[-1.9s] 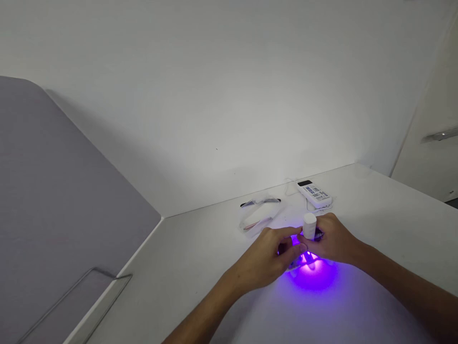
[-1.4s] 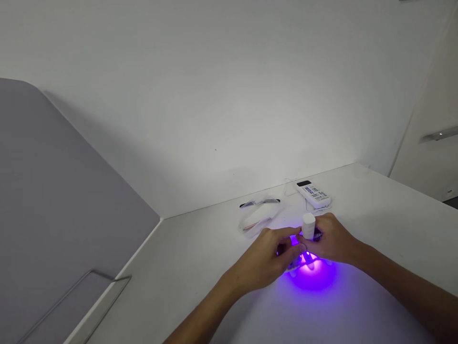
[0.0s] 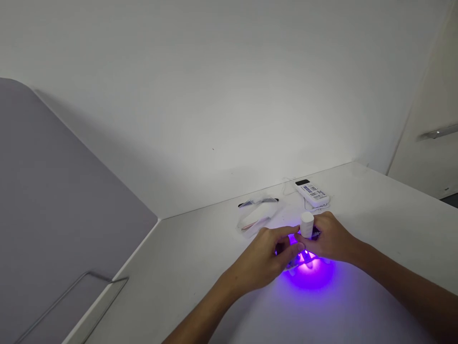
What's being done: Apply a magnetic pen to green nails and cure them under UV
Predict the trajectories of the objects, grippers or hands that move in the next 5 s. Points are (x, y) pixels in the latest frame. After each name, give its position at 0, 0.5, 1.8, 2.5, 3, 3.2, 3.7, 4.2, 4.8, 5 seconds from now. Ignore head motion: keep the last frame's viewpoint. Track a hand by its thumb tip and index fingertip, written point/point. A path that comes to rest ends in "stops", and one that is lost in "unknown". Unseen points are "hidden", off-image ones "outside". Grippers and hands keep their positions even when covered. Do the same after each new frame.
left hand: (303, 244)/(304, 255) (304, 244)/(304, 255) (305, 246)/(288, 252) (305, 245)/(286, 253) stops
right hand: (299, 233)/(310, 243) (298, 233)/(308, 243) (290, 241)/(303, 244) (293, 238)/(309, 241) (290, 240)/(309, 242) (290, 240)/(309, 242) (290, 241)/(309, 243) (292, 245)/(306, 246) (296, 243)/(309, 246) (297, 242)/(311, 243)

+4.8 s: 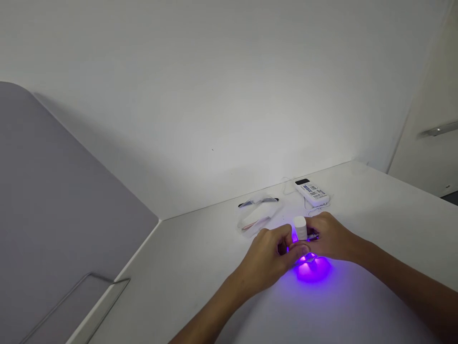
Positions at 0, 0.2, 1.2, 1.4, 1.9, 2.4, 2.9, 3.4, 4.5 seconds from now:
left hand: (306, 247)/(288, 256) (306, 247)/(288, 255) (306, 246)/(289, 254) (306, 250)/(290, 254) (311, 254)/(301, 256) (313, 250)/(298, 256) (312, 249)/(299, 256) (312, 248)/(302, 255) (313, 251)/(303, 253)

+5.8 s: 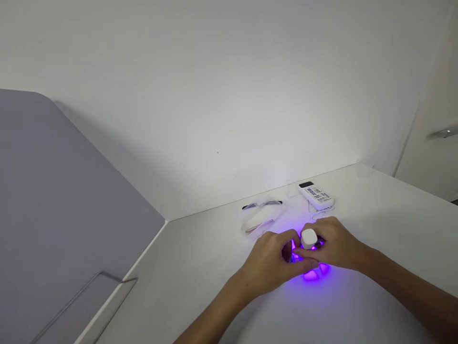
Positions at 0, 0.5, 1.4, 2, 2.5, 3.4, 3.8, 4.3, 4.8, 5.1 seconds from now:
small white UV lamp: (308, 239) (310, 232) (310, 232) (312, 233) (310, 236) (311, 237) (310, 236) (314, 231) (311, 233) (313, 235)
left hand: (314, 264)/(293, 261) (313, 258)/(301, 257) (314, 257)/(305, 251) (305, 259)/(308, 254) (307, 244)/(308, 240) (301, 241)/(308, 234) (303, 240)/(308, 235) (292, 244)/(316, 227) (292, 247)/(313, 231) (298, 252)/(317, 233)
right hand: (296, 247)/(309, 249) (298, 239)/(312, 248) (298, 239)/(317, 248) (300, 238)/(312, 248) (304, 245)/(316, 250) (306, 244)/(317, 250) (304, 241)/(315, 248) (300, 237)/(317, 250) (300, 240)/(316, 250) (301, 242)/(317, 249)

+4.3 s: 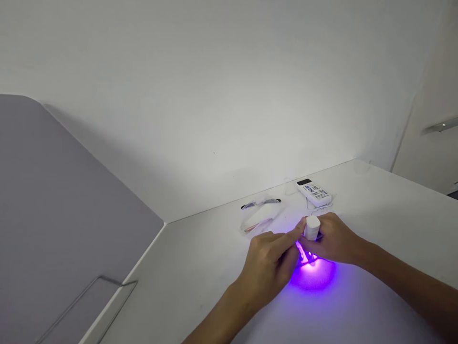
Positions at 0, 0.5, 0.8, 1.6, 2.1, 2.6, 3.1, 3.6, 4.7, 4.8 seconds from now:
left hand: (290, 240)/(314, 222) (291, 243)/(311, 227) (296, 248)/(314, 229) (303, 251)/(314, 228) (302, 249)/(312, 230) (303, 248)/(313, 231) (304, 249)/(312, 235) (302, 254)/(312, 235) (304, 244)/(309, 237) (303, 244)/(310, 238)

